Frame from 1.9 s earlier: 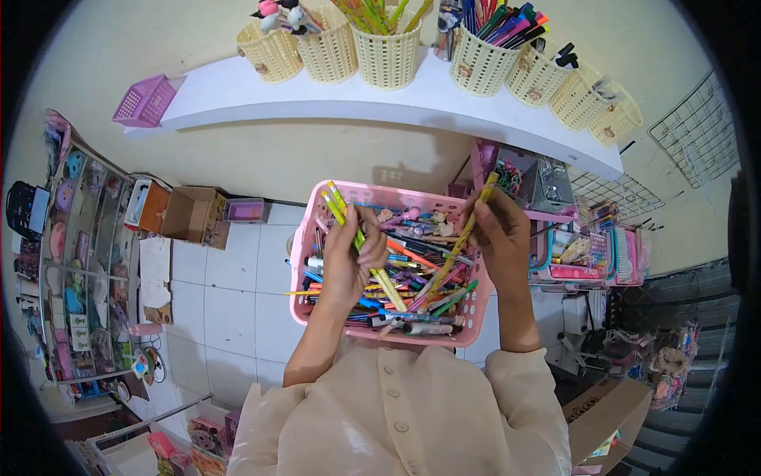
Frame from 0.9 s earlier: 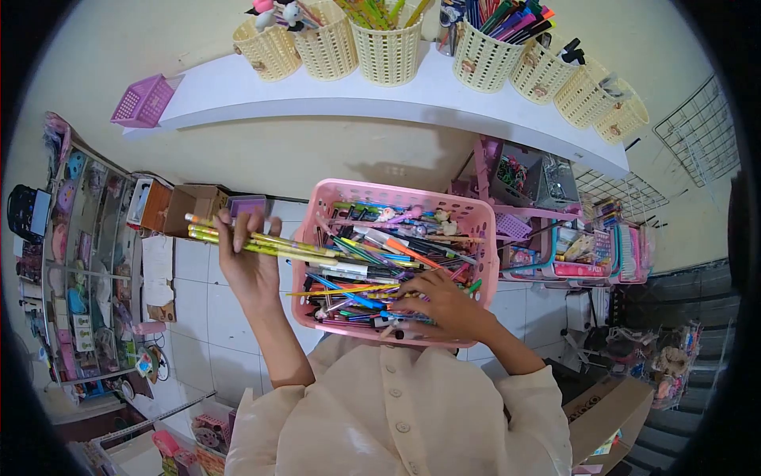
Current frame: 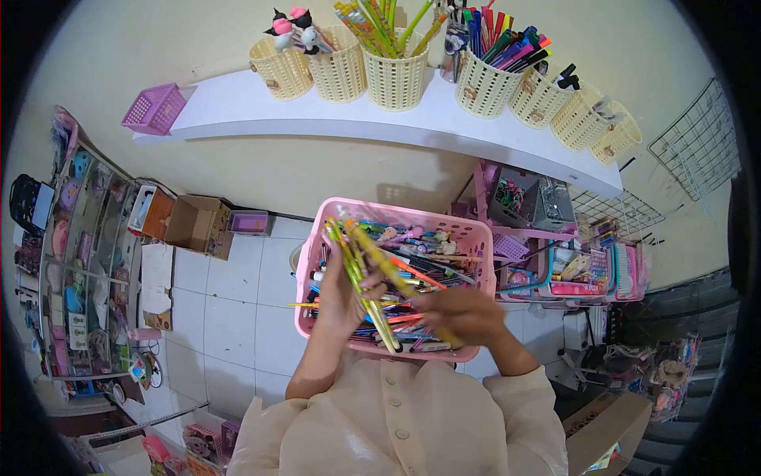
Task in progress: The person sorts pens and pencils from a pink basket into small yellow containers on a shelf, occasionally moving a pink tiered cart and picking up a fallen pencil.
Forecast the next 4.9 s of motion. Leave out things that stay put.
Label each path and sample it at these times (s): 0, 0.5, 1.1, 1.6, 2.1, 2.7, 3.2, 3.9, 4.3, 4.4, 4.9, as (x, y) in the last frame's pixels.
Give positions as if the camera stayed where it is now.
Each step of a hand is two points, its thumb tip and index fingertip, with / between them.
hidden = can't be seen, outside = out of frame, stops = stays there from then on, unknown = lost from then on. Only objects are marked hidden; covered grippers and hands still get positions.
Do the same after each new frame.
bunch of yellow pencils: (360, 283) (283, 271) (288, 275) (356, 262) (363, 254) (457, 14) (460, 10) (444, 6) outside outside (399, 29)
purple pen: hidden hidden (433, 284) (471, 279) (515, 195) (553, 202) (653, 200) (629, 140) (614, 114) stops
green marker: hidden hidden hidden (392, 276) (415, 241) outside outside hidden hidden hidden hidden
left hand: (336, 239)/(366, 246) (251, 240)/(268, 248) (258, 242)/(272, 247) (388, 283)/(380, 261) (395, 275)/(389, 265) (497, 34)/(483, 27) (497, 27)/(481, 20) (490, 13)/(475, 11) outside outside outside
right hand: (436, 321)/(434, 313) (425, 306)/(425, 288) (443, 298)/(441, 282) (476, 291)/(478, 277) (522, 238)/(510, 227) (536, 231)/(528, 221) (647, 187)/(642, 177) (634, 95)/(659, 97) (645, 157)/(662, 148) (637, 173)/(655, 162) (573, 251)/(582, 239)

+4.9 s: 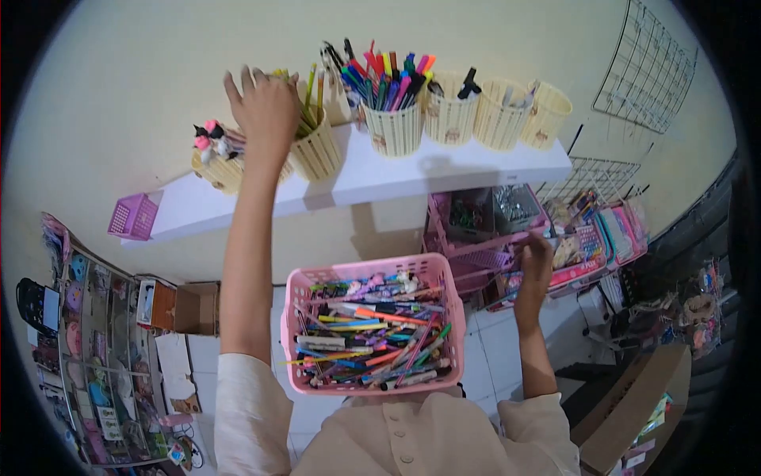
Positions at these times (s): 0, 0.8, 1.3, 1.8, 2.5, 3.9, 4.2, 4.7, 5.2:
pink tiered cart with pen basket: (372, 327) (360, 336) (354, 335) (316, 328) (290, 327) (328, 342) (312, 330) (314, 314) (310, 313)
yellow pencil: hidden hidden hidden (429, 309) (429, 309) (416, 328) (428, 329) (486, 332) (339, 62)
left hand: (292, 76)/(267, 65) (280, 319)/(283, 317) (281, 318)/(275, 317) (250, 294)/(243, 289) (226, 266)/(236, 270) (270, 303)/(271, 297) (257, 314)/(260, 306) (230, 316)/(232, 303) (234, 317)/(240, 300)
right hand: (523, 254)/(532, 238) (435, 339)/(427, 343) (424, 345)/(423, 345) (391, 351)/(385, 357) (381, 370)/(386, 362) (401, 339)/(413, 337) (410, 357)/(413, 355) (453, 339)/(477, 328) (309, 104)/(318, 97)

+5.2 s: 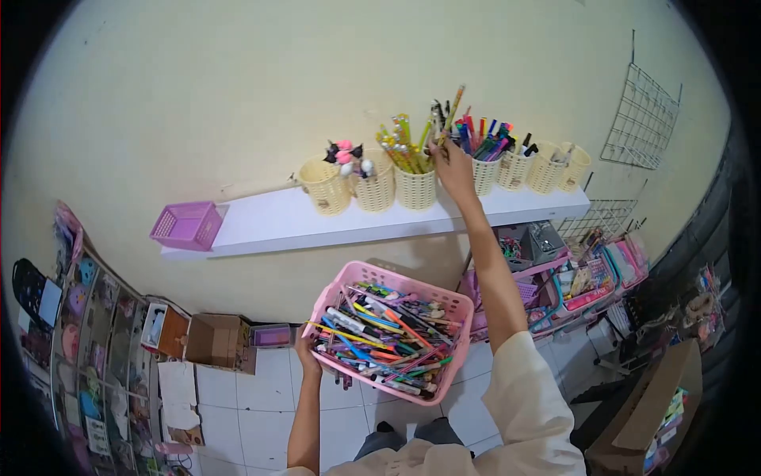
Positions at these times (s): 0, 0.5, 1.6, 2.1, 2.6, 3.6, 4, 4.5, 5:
pink tiered cart with pen basket: (386, 333) (388, 331) (407, 325) (438, 315) stops
yellow pencil: (451, 118) (434, 144) stops
thin yellow pen: (339, 333) (339, 333) (339, 333) (339, 333) (339, 333) hidden hidden (401, 297) (340, 338)
black pen with charm: hidden hidden hidden hidden hidden (496, 252) (489, 262) (469, 250) (367, 350)
left hand: (307, 338)/(310, 322) (304, 334)/(308, 320) (328, 354)/(338, 348) (379, 373)/(381, 362) (407, 348)/(401, 333) (404, 344)/(404, 340) (429, 313)/(430, 309) (414, 304)/(422, 311) (375, 344)/(382, 345)
right hand: (435, 146)/(438, 142) (428, 156)/(430, 150) (475, 320)/(483, 306) (505, 285)/(508, 268) (466, 286)/(463, 278) (501, 247)/(501, 240) (494, 259)/(492, 252) (487, 305)/(480, 303) (455, 312)/(444, 307)

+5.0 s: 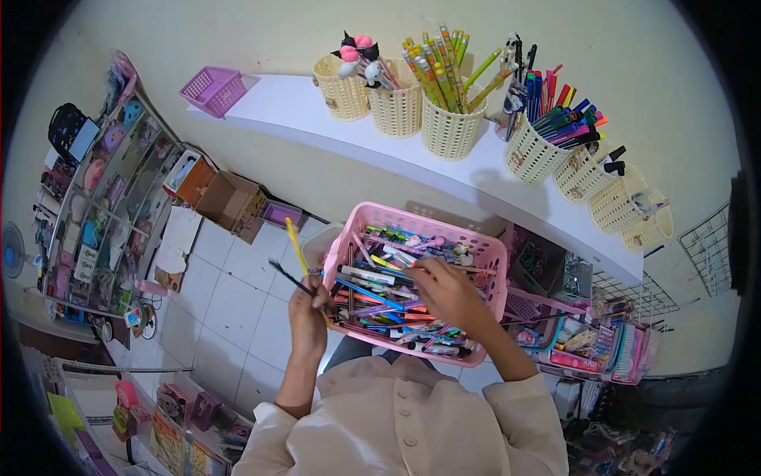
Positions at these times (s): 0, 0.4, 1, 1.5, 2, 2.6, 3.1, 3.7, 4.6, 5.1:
thin yellow pen: (298, 252) (292, 252) (355, 230) (272, 238) (317, 236) (389, 233) (386, 236) (504, 236) (567, 26) (542, 62)
black pen with charm: (297, 282) (296, 267) (367, 249) (281, 241) (322, 238) (399, 248) (409, 247) (505, 251) (569, 35) hidden
thin red pen: hidden hidden hidden hidden (479, 270) (424, 262) (423, 254) (516, 252) (566, 47) hidden
left hand: (308, 280)/(318, 286) (296, 272)/(308, 268) (373, 262)/(383, 259) (291, 255)/(307, 257) (335, 261)/(348, 271) (403, 261)/(425, 266) (430, 253)/(437, 264) (485, 281)/(488, 278) outside outside
right hand: (417, 298)/(407, 284) (436, 285)/(436, 278) (405, 313)/(403, 302) (402, 321)/(397, 316) (505, 268)/(508, 260) (471, 351)/(471, 334) (482, 294)/(463, 276) (516, 262)/(523, 191) (568, 19)/(577, 5) (549, 54)/(552, 43)

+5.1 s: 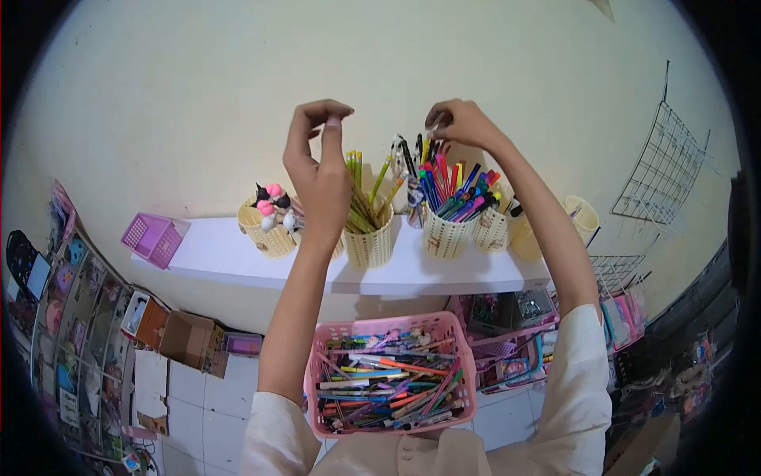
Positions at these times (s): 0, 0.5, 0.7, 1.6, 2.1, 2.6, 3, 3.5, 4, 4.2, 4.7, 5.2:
orange marker: (410, 368) (410, 368) (410, 368) (401, 363) (393, 360) (284, 381) (270, 370) (320, 358) (236, 360) (238, 361) (299, 389) (321, 360)
blue marker: hidden hidden hidden hidden hidden (354, 396) (354, 396) (333, 346) (243, 365) (245, 366) (315, 391) (315, 353)
yellow marker: hidden hidden hidden hidden hidden (344, 383) (363, 370) (356, 333) (254, 359) (255, 363) (340, 384) (335, 346)
blue marker: hidden hidden hidden hidden hidden hidden (338, 388) (338, 388) (315, 393) (315, 394) (348, 370) (338, 342)
left hand: (334, 118)/(343, 113) (307, 300)/(309, 287) (346, 354)/(356, 344) (387, 360)/(383, 353) (364, 369)/(358, 358) (250, 365)/(263, 367) (238, 346)/(247, 347) (304, 345)/(315, 334) (220, 342)/(237, 354) (226, 343)/(241, 352) (326, 388)/(329, 377) (332, 365)/(334, 355)
right hand: (432, 138)/(432, 125) (502, 140)/(499, 121) (451, 335)/(441, 324) (419, 371)/(417, 365) (412, 364)/(409, 354) (387, 379)/(374, 366) (401, 375)/(386, 365) (377, 372)/(376, 359) (338, 404)/(332, 403) (344, 401)/(342, 400) (377, 385)/(371, 382) (401, 379)/(387, 370)

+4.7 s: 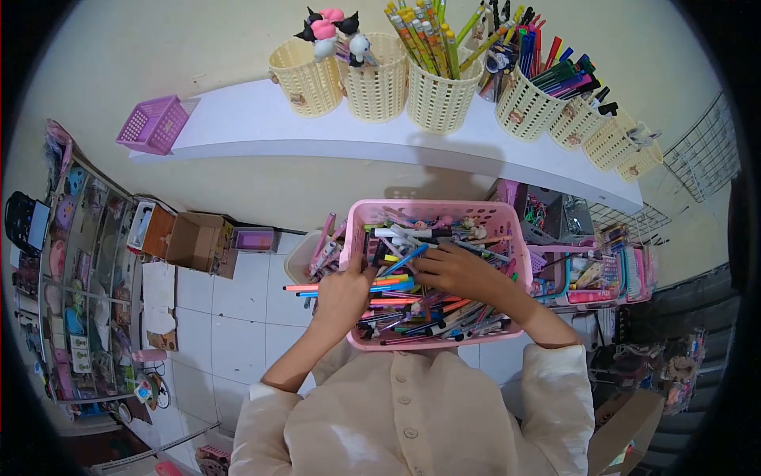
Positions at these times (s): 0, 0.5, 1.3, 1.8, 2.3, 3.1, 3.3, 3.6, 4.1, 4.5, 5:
orange marker: (333, 287) (371, 247) (400, 256) (352, 234) (286, 230) (284, 231) (291, 224) (308, 225) (399, 260) (389, 248) (403, 259)
blue marker: (351, 289) (361, 237) (376, 243) (347, 239) (279, 235) (280, 237) (290, 233) (305, 231) (394, 256) (361, 237) (404, 270)
yellow marker: (383, 281) (391, 229) (388, 232) (353, 224) (287, 216) hidden hidden hidden (412, 254) (410, 251) (405, 246)
blue marker: (402, 262) (406, 220) (390, 222) (348, 219) (304, 220) (290, 228) (298, 221) (317, 220) (409, 252) (378, 236) hidden
brown marker: hidden (449, 247) (443, 227) (364, 218) (306, 213) (297, 222) (304, 215) (322, 217) hidden hidden hidden
bunch of pink, orange and black markers: hidden hidden hidden hidden (434, 308) (378, 316) (380, 310) (435, 270) (473, 267) (402, 244) (451, 242)
left hand: (366, 286)/(371, 271) (388, 254)/(389, 240) (380, 213)/(388, 227) (353, 198)/(368, 212) (316, 201)/(333, 217) (302, 204)/(311, 223) (310, 200)/(318, 220) (323, 202)/(336, 217) (394, 230)/(432, 251) (390, 213)/(404, 215) (465, 241)/(464, 239)
right hand: (431, 283)/(424, 279) (468, 277)/(457, 264) (444, 241)/(450, 222) (438, 208)/(414, 211) (397, 255)/(390, 251) (387, 323)/(381, 305) (389, 318)/(384, 302) (422, 274)/(416, 257) (492, 310)/(500, 303) (440, 325)/(432, 318) (472, 244)/(442, 238)

